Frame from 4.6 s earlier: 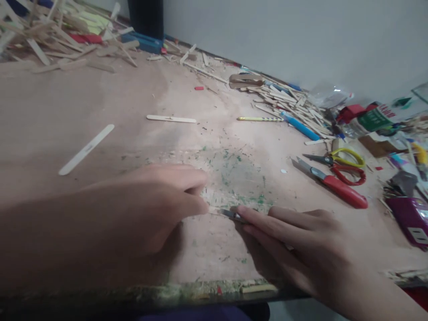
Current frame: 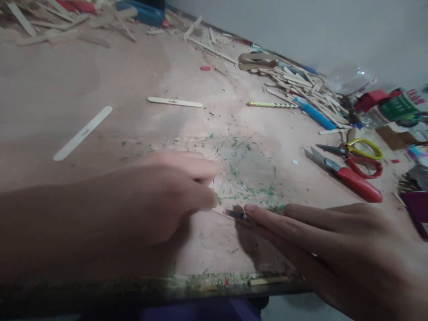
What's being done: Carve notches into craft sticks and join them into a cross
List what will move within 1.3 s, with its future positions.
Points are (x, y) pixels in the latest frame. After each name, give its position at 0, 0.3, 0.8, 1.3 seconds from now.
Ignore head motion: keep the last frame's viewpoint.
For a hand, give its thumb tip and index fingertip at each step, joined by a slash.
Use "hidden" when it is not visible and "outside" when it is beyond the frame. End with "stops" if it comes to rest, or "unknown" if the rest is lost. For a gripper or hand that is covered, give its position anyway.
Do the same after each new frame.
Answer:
small carving knife: (245, 217) (244, 219) (247, 201) (247, 200)
wooden craft stick: (225, 215) (223, 215) (224, 213) (224, 198)
left hand: (190, 190)/(198, 218) (209, 202)/(210, 203) (191, 192)/(184, 222) (185, 194)/(188, 220)
right hand: (235, 250)/(224, 208) (265, 223)/(234, 214) (265, 212)/(242, 205) (257, 216)/(239, 207)

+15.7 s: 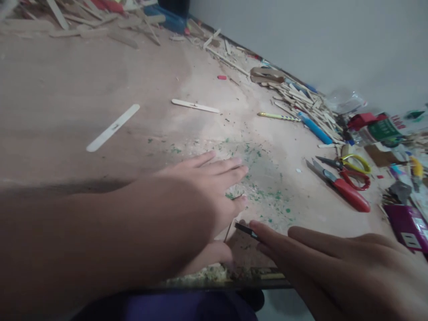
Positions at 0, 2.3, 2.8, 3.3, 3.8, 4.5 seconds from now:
small carving knife: (254, 235) hidden hidden hidden (249, 204) (250, 202)
wooden craft stick: (232, 228) hidden (230, 201) stops

